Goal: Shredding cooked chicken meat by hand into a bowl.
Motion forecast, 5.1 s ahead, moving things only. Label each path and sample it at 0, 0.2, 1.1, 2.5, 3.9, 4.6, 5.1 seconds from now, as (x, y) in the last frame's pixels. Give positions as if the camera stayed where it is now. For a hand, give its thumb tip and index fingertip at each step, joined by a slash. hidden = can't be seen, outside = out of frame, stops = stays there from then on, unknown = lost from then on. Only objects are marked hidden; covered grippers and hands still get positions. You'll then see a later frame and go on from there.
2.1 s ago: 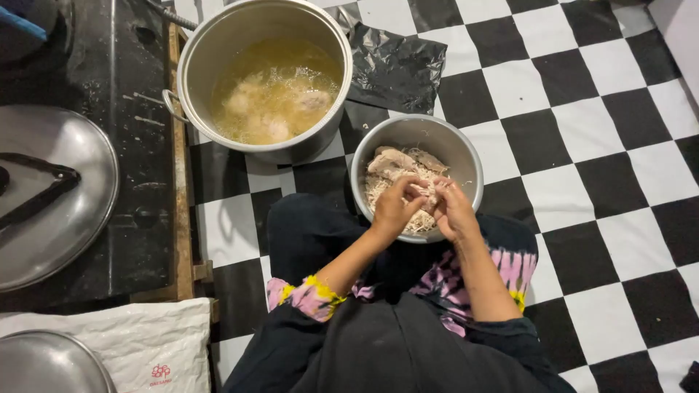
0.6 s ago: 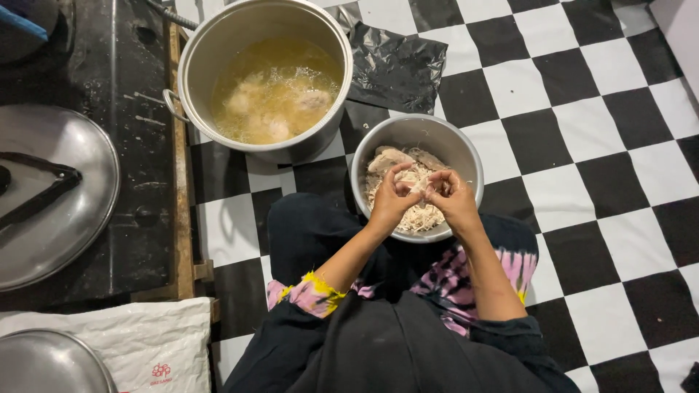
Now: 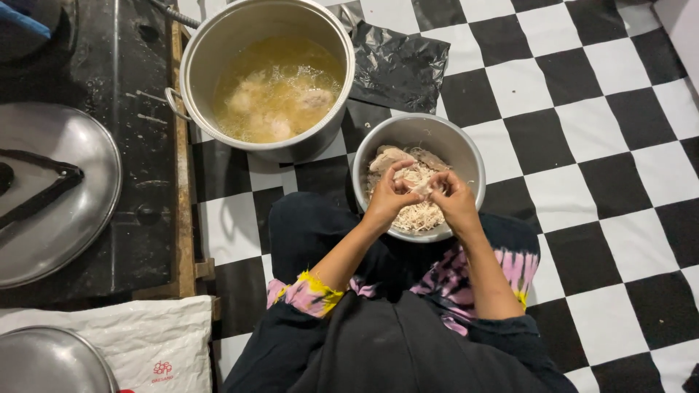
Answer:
right hand: (429, 198)/(428, 184) (428, 195)/(430, 186) (433, 192)/(433, 178) (445, 194)/(442, 177) (444, 190)/(437, 184) (439, 189)/(438, 179) (435, 192)/(436, 180)

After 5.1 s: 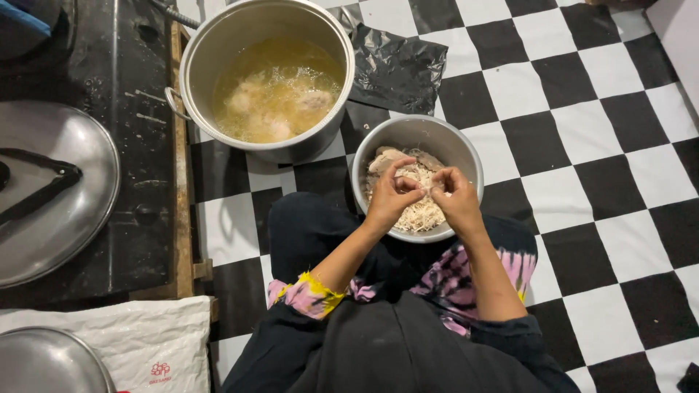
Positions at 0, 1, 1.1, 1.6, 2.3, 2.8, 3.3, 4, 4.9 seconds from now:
left hand: (424, 195)/(413, 159) (422, 214)/(427, 199) (420, 212)/(427, 198) (383, 197)/(389, 189) (397, 191)/(390, 163) (406, 191)/(394, 158) (406, 186)/(395, 154) (409, 186)/(405, 148) (423, 202)/(432, 195)
right hand: (433, 193)/(435, 180) (460, 180)/(450, 175) (460, 181)/(450, 178) (435, 204)/(433, 199) (418, 201)/(421, 197) (425, 192)/(421, 189) (418, 193)/(419, 185) (415, 191)/(416, 182) (450, 192)/(451, 185)

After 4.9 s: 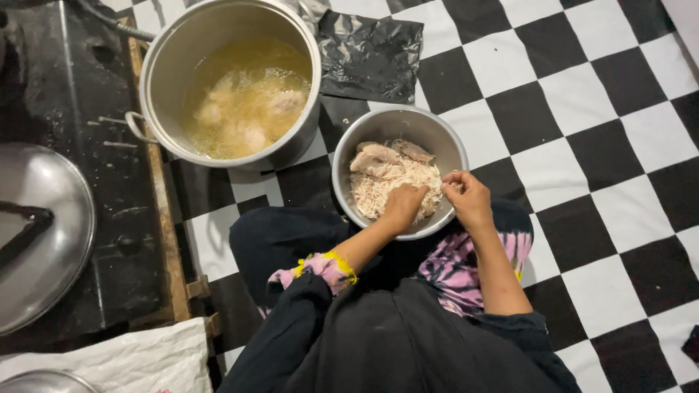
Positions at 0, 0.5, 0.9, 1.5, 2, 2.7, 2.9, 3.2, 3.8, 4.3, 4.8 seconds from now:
left hand: (417, 199)/(426, 191) (417, 203)/(416, 172) (414, 199)/(413, 160) (408, 211)/(414, 186) (402, 199)/(391, 169) (404, 200)/(395, 162) (404, 197)/(389, 158) stops
right hand: (444, 190)/(444, 181) (421, 201)/(419, 191) (425, 193)/(419, 182) (440, 203)/(436, 195) (420, 198)/(419, 193) (415, 199)/(417, 186) (419, 195)/(422, 190) (426, 192)/(424, 181) (419, 193)/(422, 187) (415, 198)/(420, 185) (411, 198)/(416, 188)

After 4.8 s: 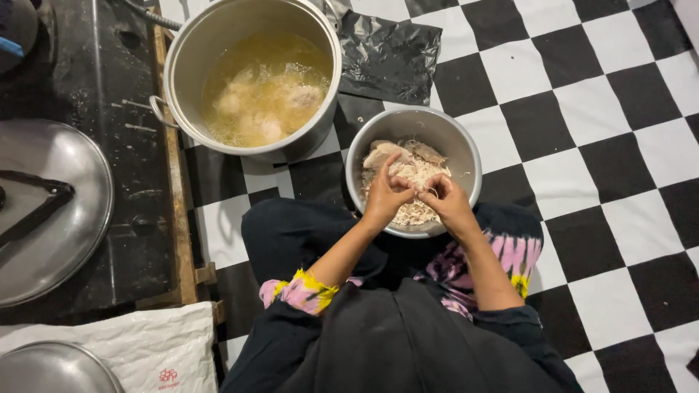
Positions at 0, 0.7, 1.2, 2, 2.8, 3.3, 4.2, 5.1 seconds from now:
left hand: (414, 193)/(397, 154) (416, 197)/(400, 154) (415, 195)/(398, 153) (409, 207)/(425, 185) (390, 202)/(397, 184) (398, 185)/(402, 186) (398, 203)/(397, 193) (401, 187)/(396, 174)
right hand: (419, 198)/(425, 189) (436, 194)/(431, 185) (428, 196)/(429, 187) (452, 195)/(445, 188) (448, 184)/(453, 181) (438, 198)/(438, 195) (447, 182)/(451, 182) (450, 191)/(444, 191)

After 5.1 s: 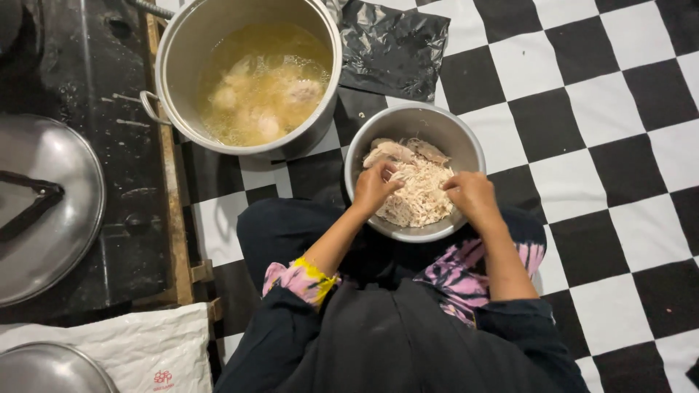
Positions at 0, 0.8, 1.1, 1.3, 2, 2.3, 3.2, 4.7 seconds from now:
left hand: (401, 187)/(396, 173) (384, 179)/(382, 166) (386, 182)/(385, 163) (420, 198)/(402, 165) (398, 189)/(399, 172) (398, 190)/(400, 168) (417, 195)/(409, 165) (418, 192)/(404, 153)
right hand: (451, 191)/(446, 190) (402, 196)/(406, 188) (429, 189)/(433, 176) (423, 190)/(431, 177) (424, 198)/(428, 195) (419, 208)/(425, 202) (429, 191)/(431, 176) (426, 189)/(432, 177)

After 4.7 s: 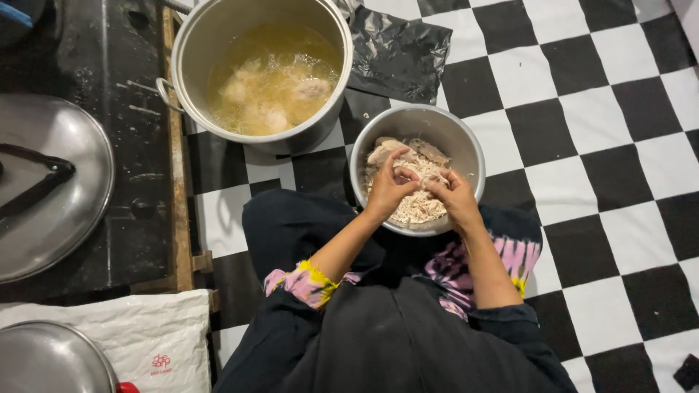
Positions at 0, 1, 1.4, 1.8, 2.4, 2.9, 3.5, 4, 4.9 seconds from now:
left hand: (419, 186)/(407, 149) (400, 187)/(414, 170) (421, 168)/(433, 158) (430, 175)/(427, 148) (421, 181)/(412, 146) (404, 170)/(400, 135) (420, 168)/(426, 142) (421, 167)/(413, 140) (410, 176)/(405, 141)
right hand: (426, 185)/(432, 174) (442, 181)/(442, 183) (449, 193)/(445, 187) (433, 182)/(440, 171) (439, 179)/(439, 169) (437, 171)/(438, 159) (446, 180)/(449, 169) (430, 181)/(431, 172) (452, 179)/(449, 168)

